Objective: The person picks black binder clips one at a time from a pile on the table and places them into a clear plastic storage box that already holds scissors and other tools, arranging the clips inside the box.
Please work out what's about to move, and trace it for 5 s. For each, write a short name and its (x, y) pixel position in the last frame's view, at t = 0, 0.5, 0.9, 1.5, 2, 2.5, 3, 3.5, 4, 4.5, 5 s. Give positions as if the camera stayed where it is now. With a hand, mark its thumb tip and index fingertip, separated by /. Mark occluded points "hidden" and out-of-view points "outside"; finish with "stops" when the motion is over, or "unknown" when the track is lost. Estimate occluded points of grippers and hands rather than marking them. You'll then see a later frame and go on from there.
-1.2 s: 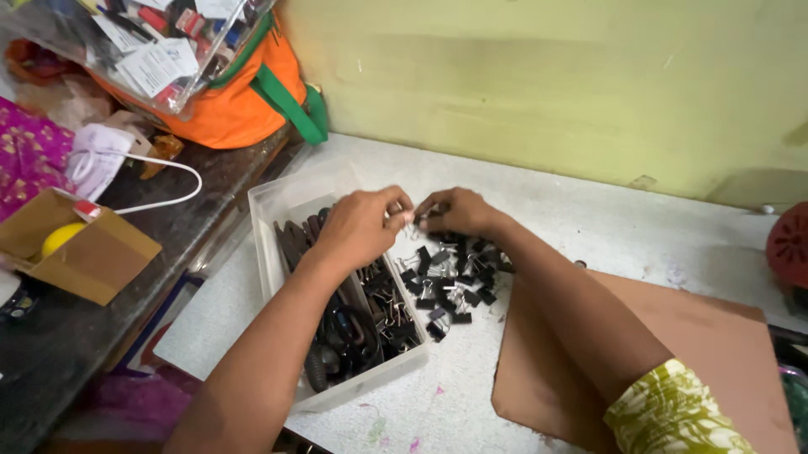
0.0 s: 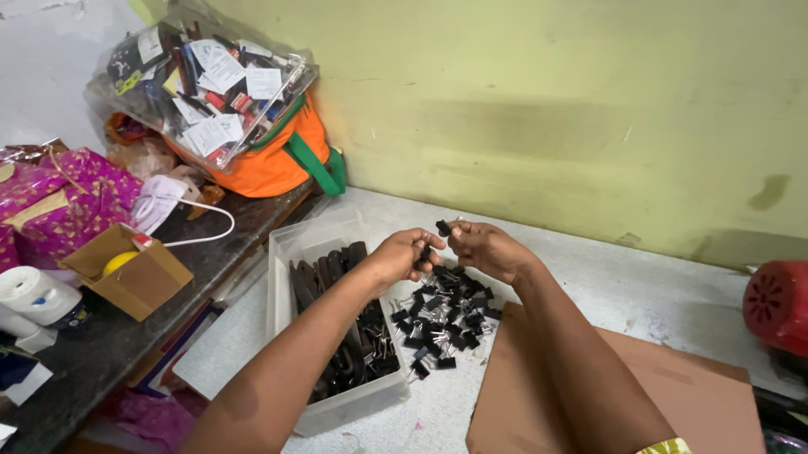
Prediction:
black binder clip: (443, 228) (443, 242) (435, 247) (411, 236) (429, 238) (366, 214) hidden hidden hidden hidden hidden
left hand: (423, 242)/(441, 248) (432, 239)/(442, 253) (443, 252)/(431, 245) (415, 239)/(419, 230) (430, 249)/(439, 229) (370, 223)/(365, 212) (345, 251)/(338, 243) (336, 236)/(333, 234) (356, 240)/(350, 246) (362, 230)/(357, 230) (367, 241)/(369, 239)
right hand: (454, 229)/(452, 236) (449, 251)/(441, 253) (442, 250)/(440, 258) (441, 254)/(431, 247) (449, 242)/(444, 243) (435, 250)/(433, 248) (426, 276)/(427, 274) (428, 278)/(429, 277) (433, 282)/(432, 280) (442, 263)/(442, 265) (455, 256)/(456, 247)

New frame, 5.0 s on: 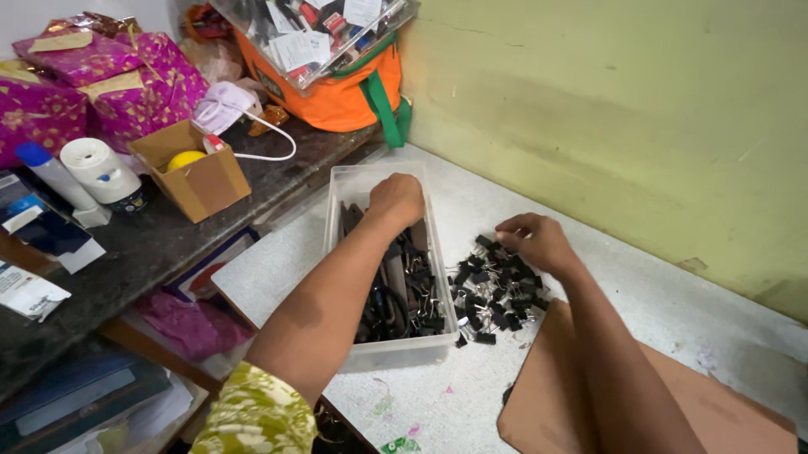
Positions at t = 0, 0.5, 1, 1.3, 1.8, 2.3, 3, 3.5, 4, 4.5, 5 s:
black binder clip: hidden hidden hidden hidden hidden (476, 224) (473, 195) (474, 198) (474, 195) (468, 213) (474, 232)
left hand: (414, 202)/(415, 200) (477, 227)/(482, 216) (469, 227)/(475, 218) (473, 237)/(479, 226) (472, 242)/(475, 226) (465, 226)/(468, 200) (479, 206)/(471, 195) (480, 211)/(475, 197) (485, 205)/(479, 191) (477, 227)/(471, 209) (474, 248)/(468, 230)
right hand: (499, 238)/(501, 229) (480, 255)/(484, 246) (473, 259)/(454, 246) (470, 264)/(457, 259) (481, 256)/(474, 234) (479, 234)/(473, 222) (491, 194)/(484, 190) (502, 189)/(489, 187) (497, 200)/(490, 193) (471, 226)/(470, 222) (472, 244)/(468, 249)

